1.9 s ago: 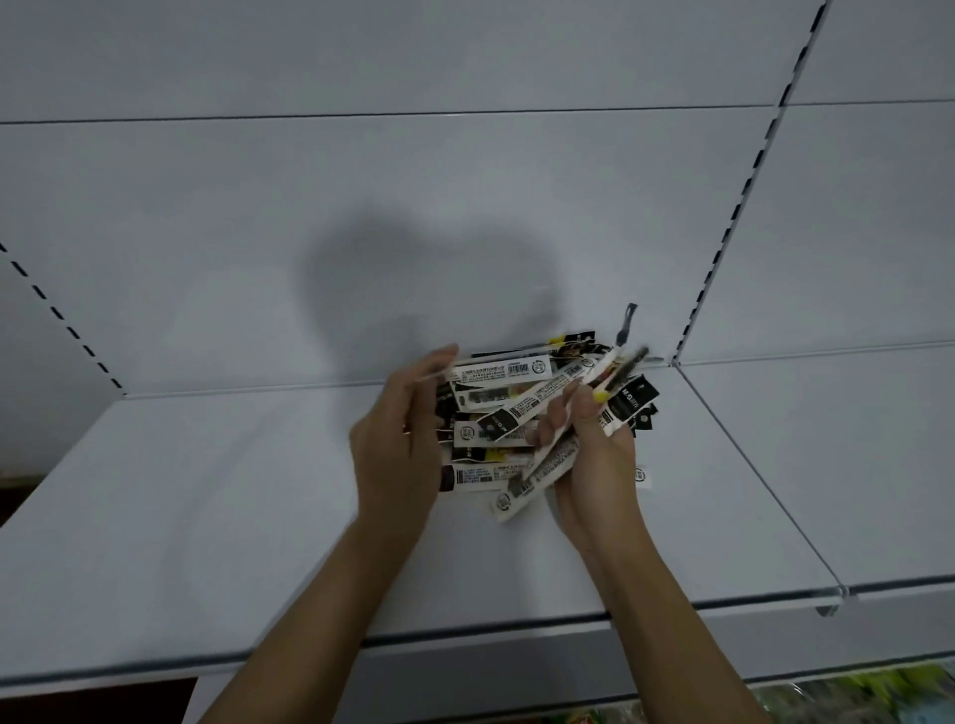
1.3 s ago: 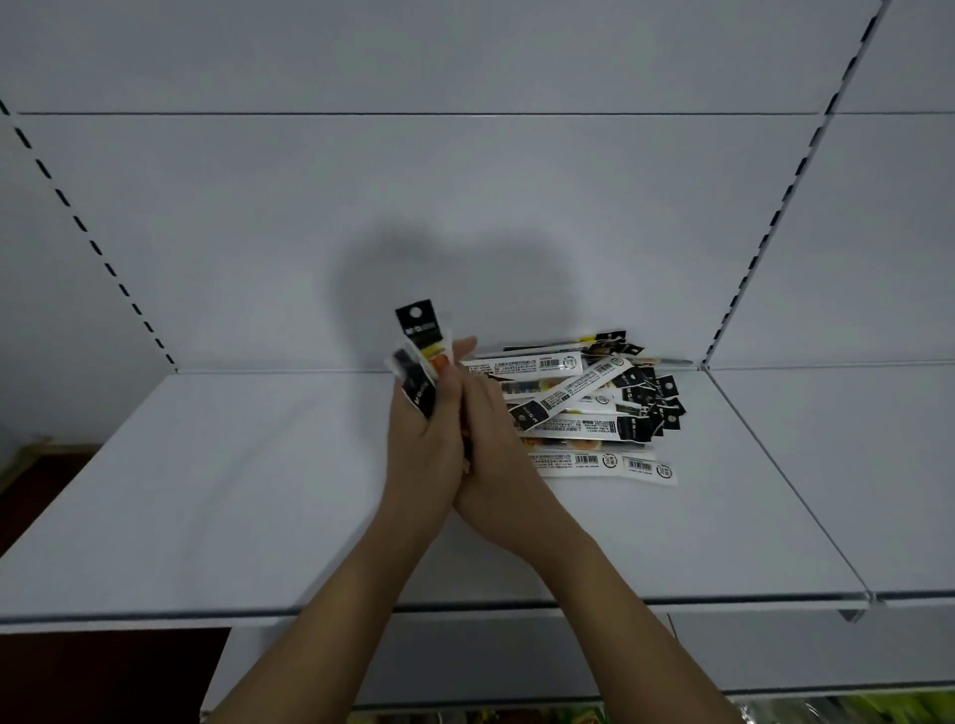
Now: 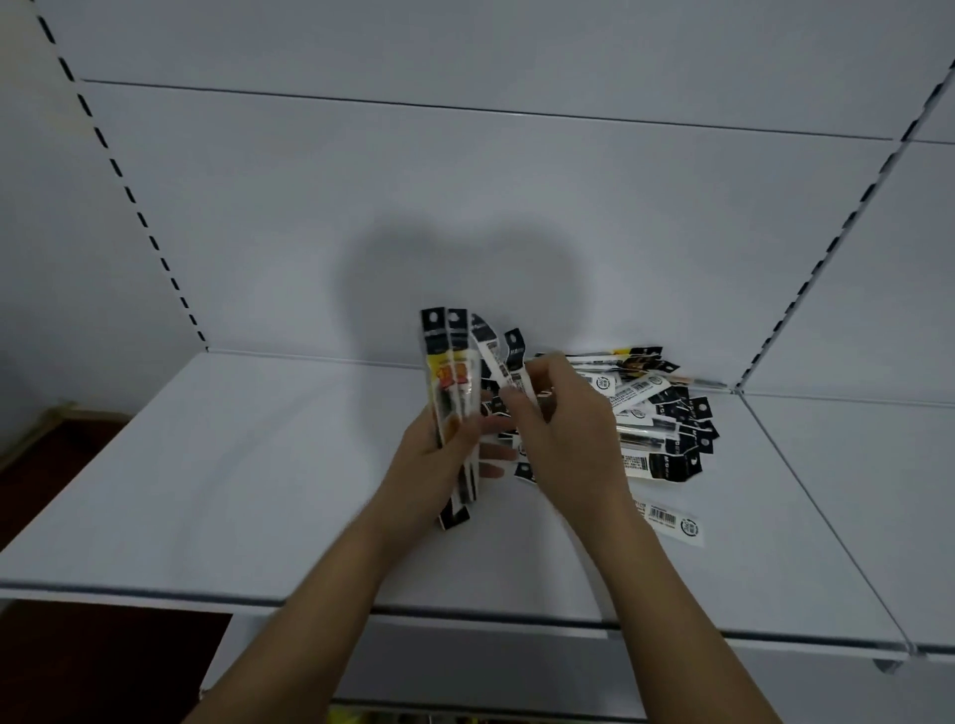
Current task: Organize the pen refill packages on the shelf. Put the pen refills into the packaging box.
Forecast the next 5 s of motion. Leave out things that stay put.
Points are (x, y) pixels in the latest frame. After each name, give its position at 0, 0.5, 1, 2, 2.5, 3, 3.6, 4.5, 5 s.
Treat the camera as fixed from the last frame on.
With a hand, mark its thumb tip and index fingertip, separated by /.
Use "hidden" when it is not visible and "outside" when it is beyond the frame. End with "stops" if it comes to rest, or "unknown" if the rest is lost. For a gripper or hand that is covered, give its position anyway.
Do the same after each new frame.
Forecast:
bunch of pen refill packets: (454, 411) (446, 419) (445, 418) (496, 406) (597, 389) (770, 578) hidden hidden hidden
left hand: (477, 410)/(493, 392) (482, 427)/(482, 393) (478, 417)/(481, 399) (511, 444)/(527, 409) (526, 486)/(520, 418) (608, 532)/(604, 488) outside outside outside
right hand: (508, 383)/(515, 388) (531, 427)/(516, 420) (547, 452)/(550, 475) (440, 405)/(471, 370) (557, 372)/(541, 394) (720, 576)/(751, 607) unknown

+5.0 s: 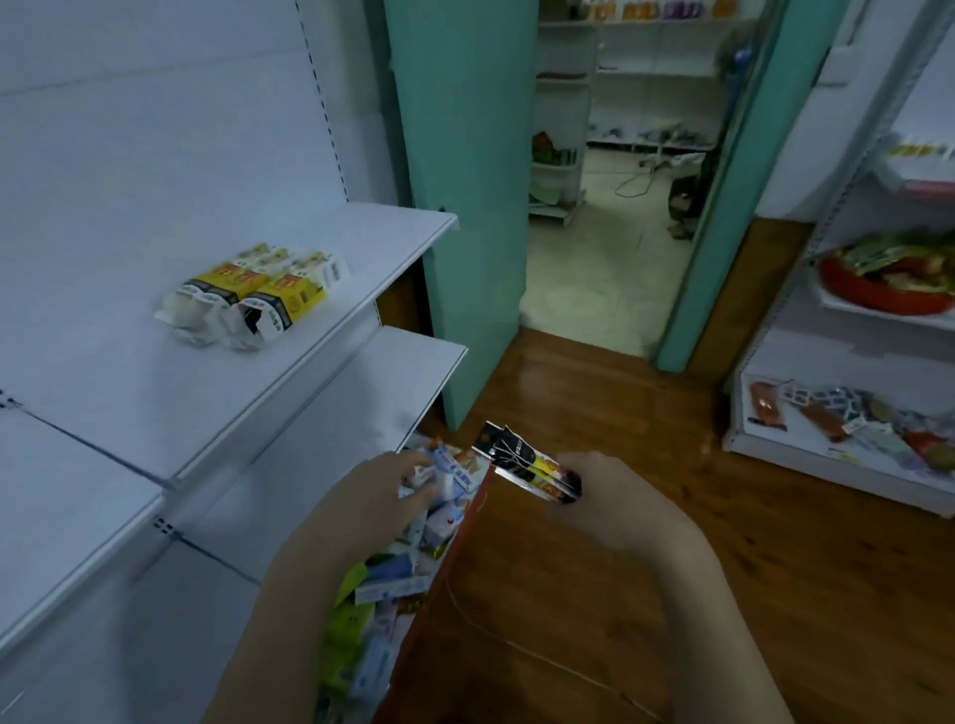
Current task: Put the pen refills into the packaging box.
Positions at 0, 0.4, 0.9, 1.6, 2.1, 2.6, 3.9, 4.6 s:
bunch of pen refill packets: (546, 473) (438, 331) (281, 241) (127, 313) (181, 272) (172, 211) (180, 217) (203, 254)
yellow and white refill box: (284, 300) (284, 300) (284, 300) (294, 296) (291, 283) (267, 247) (256, 241) (252, 250)
left hand: (437, 478)/(437, 457) (353, 361)/(351, 351) (286, 248)/(291, 246) (88, 301)/(96, 295) (153, 254)/(150, 252) (155, 183)/(154, 194) (149, 193)/(79, 182) (190, 258)/(191, 245)
right hand: (552, 507)/(551, 500) (442, 357)/(442, 351) (289, 270)/(287, 265) (262, 305)/(226, 288) (267, 290)/(247, 269) (254, 249)/(239, 217) (240, 253)/(221, 212) (236, 269)/(212, 226)

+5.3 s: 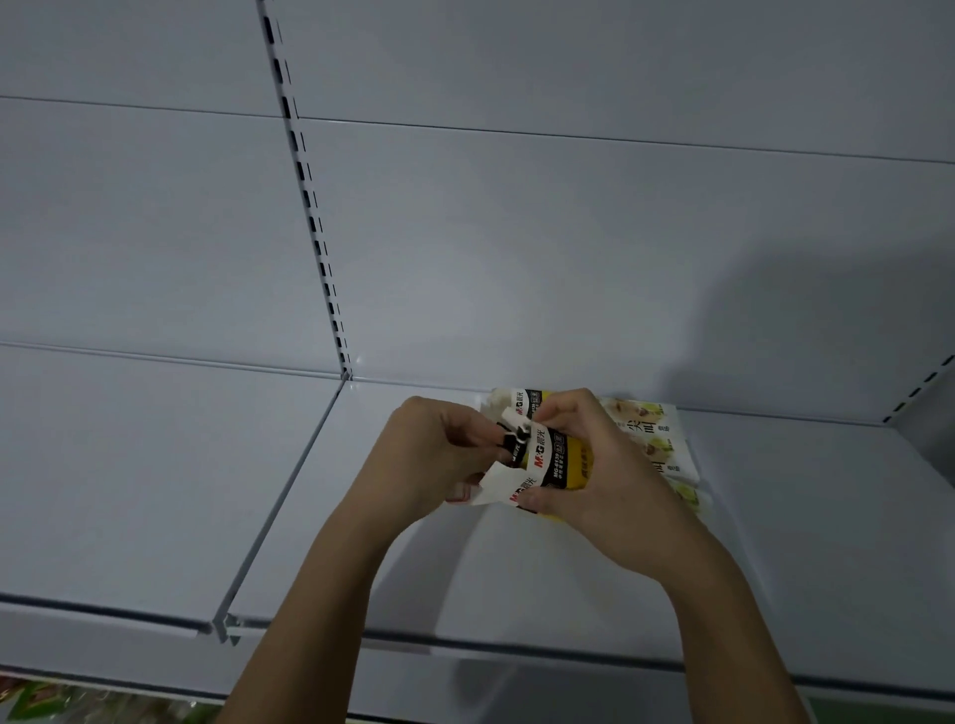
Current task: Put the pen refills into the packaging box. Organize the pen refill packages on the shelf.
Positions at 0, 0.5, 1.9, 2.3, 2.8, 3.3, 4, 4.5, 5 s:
yellow and white refill box: (585, 469) (604, 506) (520, 587) hidden hidden hidden hidden hidden hidden
left hand: (490, 457)/(509, 451) (513, 482)/(542, 485) outside unknown
right hand: (513, 499)/(533, 422) (513, 529)/(521, 454) outside outside outside outside outside outside outside

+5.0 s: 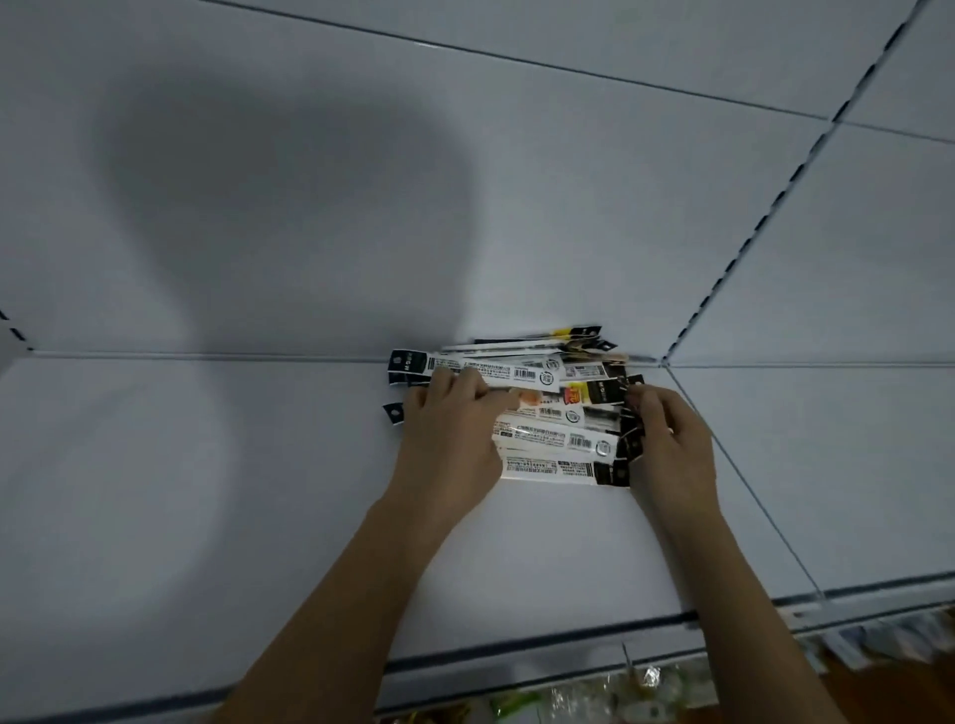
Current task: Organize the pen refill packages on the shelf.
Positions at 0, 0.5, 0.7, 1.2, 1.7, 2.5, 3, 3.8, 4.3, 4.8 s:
bunch of pen refill packets: hidden hidden hidden hidden (490, 482) (505, 505) (472, 377) (453, 404) (507, 404) (527, 425)
left hand: (473, 443)/(511, 401) (552, 484)/(540, 449) (554, 478)/(541, 457) (550, 481)/(542, 441) (551, 501)/(545, 457) (568, 546)/(557, 489) (542, 400)/(516, 377) (481, 440)/(475, 440) (538, 462)/(543, 417) (538, 489)/(535, 421)
right hand: (653, 396)/(625, 391) (650, 415)/(629, 411) (649, 419)/(629, 414) (642, 443)/(626, 423) (588, 476)/(567, 454) (582, 470)/(548, 472) (600, 384)/(522, 384) (490, 474)/(496, 471) (529, 425)/(525, 416) (504, 442)/(498, 441)

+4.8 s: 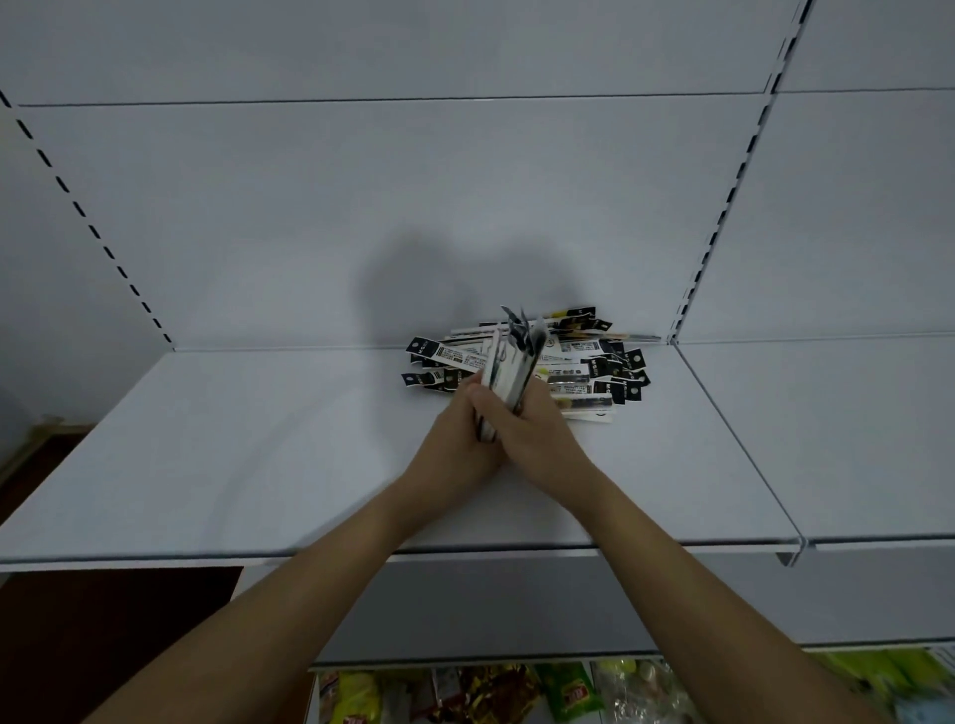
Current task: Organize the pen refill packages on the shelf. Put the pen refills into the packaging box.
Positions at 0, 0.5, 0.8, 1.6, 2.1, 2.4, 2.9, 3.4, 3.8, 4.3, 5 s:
bunch of pen refill packets: (506, 381) (526, 370) (598, 400) outside outside outside outside outside outside outside outside
left hand: (513, 430)/(512, 377) (533, 437)/(520, 374) (540, 485)/(539, 417) outside outside outside outside outside outside outside outside
right hand: (472, 384)/(468, 384) (488, 361)/(480, 364) (577, 373)/(563, 397) outside outside outside outside outside outside outside outside

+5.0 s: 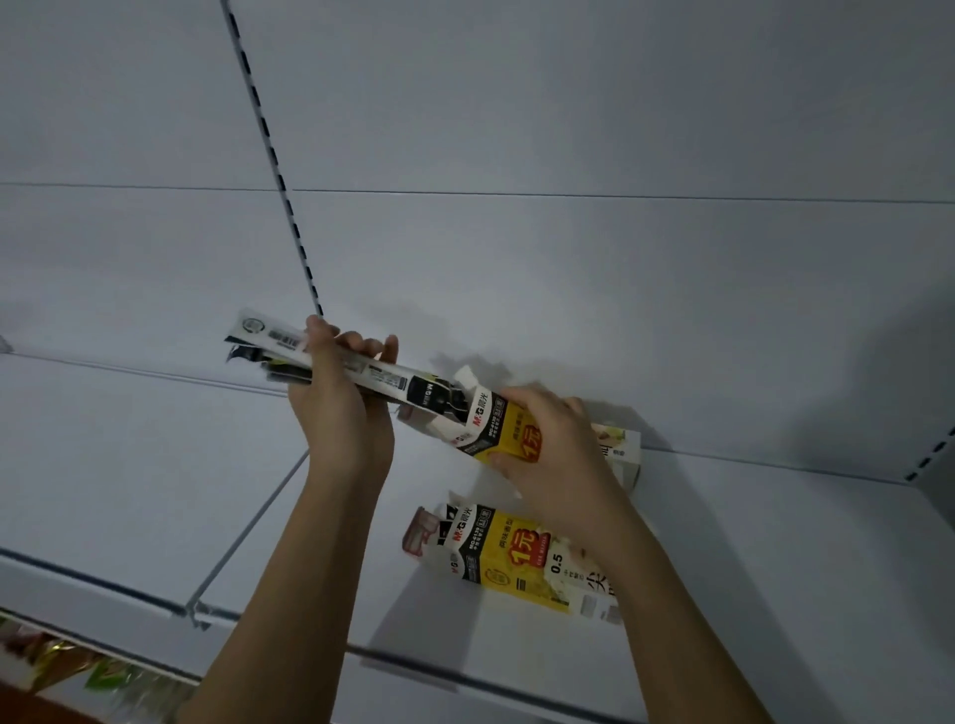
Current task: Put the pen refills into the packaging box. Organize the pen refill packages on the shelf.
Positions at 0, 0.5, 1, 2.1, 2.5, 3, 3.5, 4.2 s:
bunch of pen refill packets: (351, 369) (442, 320) (469, 349) hidden hidden hidden hidden hidden
yellow and white refill box: (530, 440) (532, 447) (537, 444) (530, 449) (532, 457) (536, 499) (571, 535) hidden
left hand: (326, 318)/(347, 336) (464, 301)/(466, 309) (493, 344)/(463, 298) (482, 351)/(502, 389) (465, 443)/(474, 431) (444, 471)/(433, 446) outside/(132, 676) outside
right hand: (490, 451)/(492, 388) (498, 436)/(515, 372) (505, 435)/(527, 372) (498, 438)/(517, 384) (488, 458)/(495, 396) (498, 469)/(485, 453) (243, 671)/(236, 625) outside

